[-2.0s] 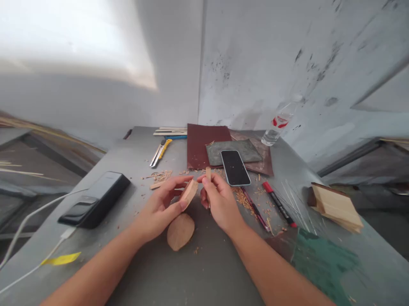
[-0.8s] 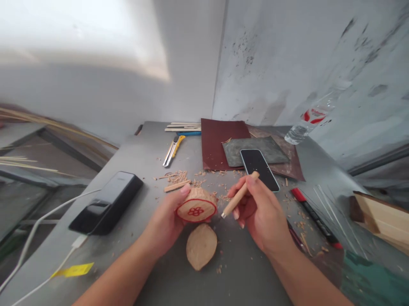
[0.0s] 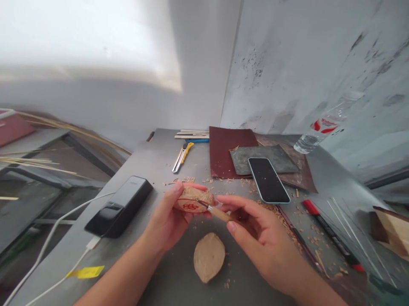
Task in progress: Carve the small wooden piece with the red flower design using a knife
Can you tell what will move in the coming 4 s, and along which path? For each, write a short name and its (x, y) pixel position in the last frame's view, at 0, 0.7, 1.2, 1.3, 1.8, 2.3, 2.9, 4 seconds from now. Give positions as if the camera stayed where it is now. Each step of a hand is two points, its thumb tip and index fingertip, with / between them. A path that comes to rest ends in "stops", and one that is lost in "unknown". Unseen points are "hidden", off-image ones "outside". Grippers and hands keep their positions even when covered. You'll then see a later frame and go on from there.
wooden piece with red flower design: (194, 201) (203, 198) (204, 208) (204, 207) (197, 208) (196, 208) (198, 202) (202, 208)
carving knife with wooden handle: (224, 217) (236, 213) (241, 209) (241, 211) (237, 223) (231, 221) (234, 214) (240, 204)
left hand: (185, 179)/(206, 189) (197, 189)/(219, 188) (198, 204)/(223, 195) (194, 205)/(220, 195) (190, 187)/(218, 194) (194, 191)/(215, 198) (197, 179)/(215, 194) (203, 190)/(203, 192)
right hand: (228, 220)/(217, 201) (233, 216)/(217, 200) (236, 209)/(223, 197) (238, 207)/(225, 199) (231, 220)/(214, 214) (230, 223)/(218, 210) (232, 214)/(223, 204) (239, 204)/(229, 193)

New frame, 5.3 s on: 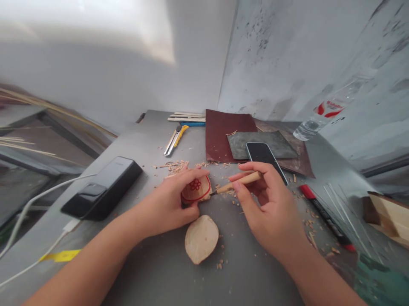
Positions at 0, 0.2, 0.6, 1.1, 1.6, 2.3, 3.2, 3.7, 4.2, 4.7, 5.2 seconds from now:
carving knife with wooden handle: (236, 183) (235, 188) (236, 197) (235, 201) (234, 202) (234, 203) (231, 216) (234, 204) (237, 195) (238, 205) (238, 201)
left hand: (192, 203)/(211, 175) (195, 198)/(212, 178) (198, 187)/(212, 179) stops
right hand: (235, 184)/(238, 169) (233, 190)/(235, 185) (229, 196)/(219, 199) (226, 200)/(217, 199) (224, 200)/(217, 204) (226, 202)/(215, 203) (221, 210)/(208, 203) (224, 202)/(211, 205) (224, 195)/(216, 197) (229, 207)/(211, 205) (230, 205)/(215, 201)

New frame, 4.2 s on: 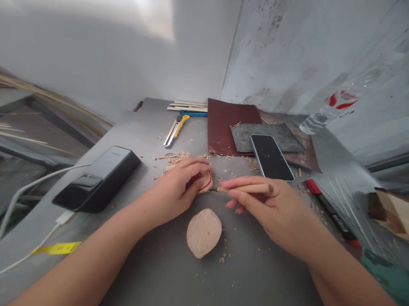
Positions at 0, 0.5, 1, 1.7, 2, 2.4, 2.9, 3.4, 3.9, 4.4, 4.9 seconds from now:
carving knife with wooden handle: (243, 189) (245, 200) (245, 195) (245, 200) (242, 202) (240, 204) (241, 207) (241, 208) (234, 208) stops
left hand: (203, 176)/(215, 173) (204, 175)/(214, 172) (203, 177)/(214, 172) (204, 177)/(215, 172) (203, 180)/(213, 174) (203, 183)/(213, 176) (206, 186)/(215, 181) (208, 186)/(214, 183) (208, 184)/(216, 183) stops
right hand: (230, 189)/(221, 191) (235, 201)/(216, 199) (235, 199)/(220, 195) (233, 197)/(223, 192) (240, 201)/(224, 193) (239, 201)/(224, 213) (239, 205)/(229, 217) (239, 205)/(227, 215) (245, 213)/(222, 205) (237, 205)/(227, 219) (237, 208)/(220, 211)

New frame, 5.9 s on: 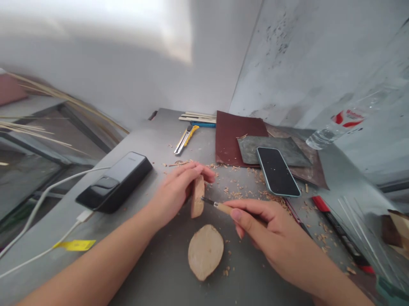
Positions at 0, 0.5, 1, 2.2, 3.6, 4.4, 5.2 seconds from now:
wooden piece with red flower design: (197, 196) (193, 205) (192, 212) (188, 215) (186, 212) (185, 210) (192, 201)
carving knife with wooden handle: (233, 212) (237, 220) (235, 230) (225, 239) (221, 236) (218, 232) (227, 222)
left hand: (205, 166)/(213, 178) (208, 161)/(212, 185) (210, 168)/(213, 192) (201, 161)/(208, 193) (196, 159)/(203, 190) (193, 157)/(202, 187) (195, 156)/(209, 180)
right hand: (230, 209)/(217, 214) (231, 217)/(216, 220) (227, 227)/(215, 233) (220, 237)/(223, 264) (221, 237)/(214, 252) (220, 237)/(213, 254) (220, 213)/(226, 242)

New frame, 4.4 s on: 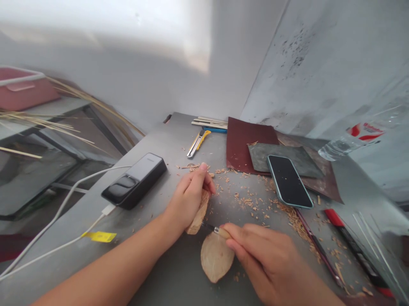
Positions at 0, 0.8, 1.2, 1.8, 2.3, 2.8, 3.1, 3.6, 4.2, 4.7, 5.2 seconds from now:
wooden piece with red flower design: (199, 212) (206, 205) (218, 193) (217, 195) (217, 195) (218, 194) (219, 190) (220, 194) stops
carving knife with wooden handle: (231, 237) (240, 228) (249, 215) (248, 218) (248, 221) (248, 219) (248, 217) (254, 218) (257, 222) (254, 221) (255, 215)
left hand: (208, 162)/(215, 192) (211, 162)/(222, 185) (241, 217)/(229, 176) (213, 208)/(230, 193) (213, 210)/(229, 193) (215, 208)/(230, 191) (218, 198)/(233, 173) (220, 205)/(236, 182) (217, 208)/(230, 199) (217, 205)/(230, 196) (216, 207)/(236, 189)
right hand: (234, 242)/(225, 258) (233, 218)/(238, 248) (243, 205)/(250, 234) (242, 216)/(237, 235) (241, 211)/(232, 231) (241, 207)/(229, 225) (244, 205)/(228, 218) (249, 209)/(236, 226) (250, 216)/(239, 232) (250, 207)/(235, 225) (256, 206)/(236, 222)

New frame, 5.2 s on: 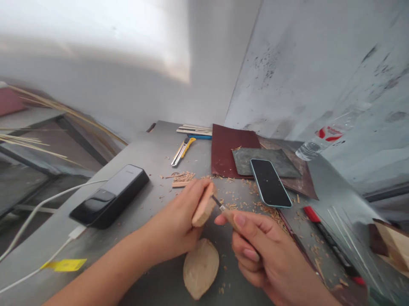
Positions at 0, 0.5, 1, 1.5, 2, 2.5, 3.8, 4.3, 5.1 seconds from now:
wooden piece with red flower design: (204, 205) (206, 210) (208, 208) (205, 204) (203, 202) (203, 201) (214, 211) (206, 204) (209, 207)
carving knife with wooden handle: (234, 220) (245, 219) (248, 220) (245, 216) (232, 219) (226, 217) (233, 207) (231, 224) (227, 225)
left hand: (199, 215)/(218, 195) (208, 219)/(228, 191) (223, 215)/(232, 204) (224, 214)/(211, 201) (217, 215)/(205, 189) (212, 214)/(205, 191) (213, 220)/(213, 202) (212, 216)/(209, 191) (213, 213)/(208, 189)
right hand: (233, 211)/(217, 230) (240, 209)/(227, 221) (241, 219)/(226, 216) (238, 211)/(239, 235) (227, 216)/(228, 235) (223, 218)/(222, 231) (229, 212)/(228, 228) (228, 226)/(229, 246) (229, 225)/(224, 242)

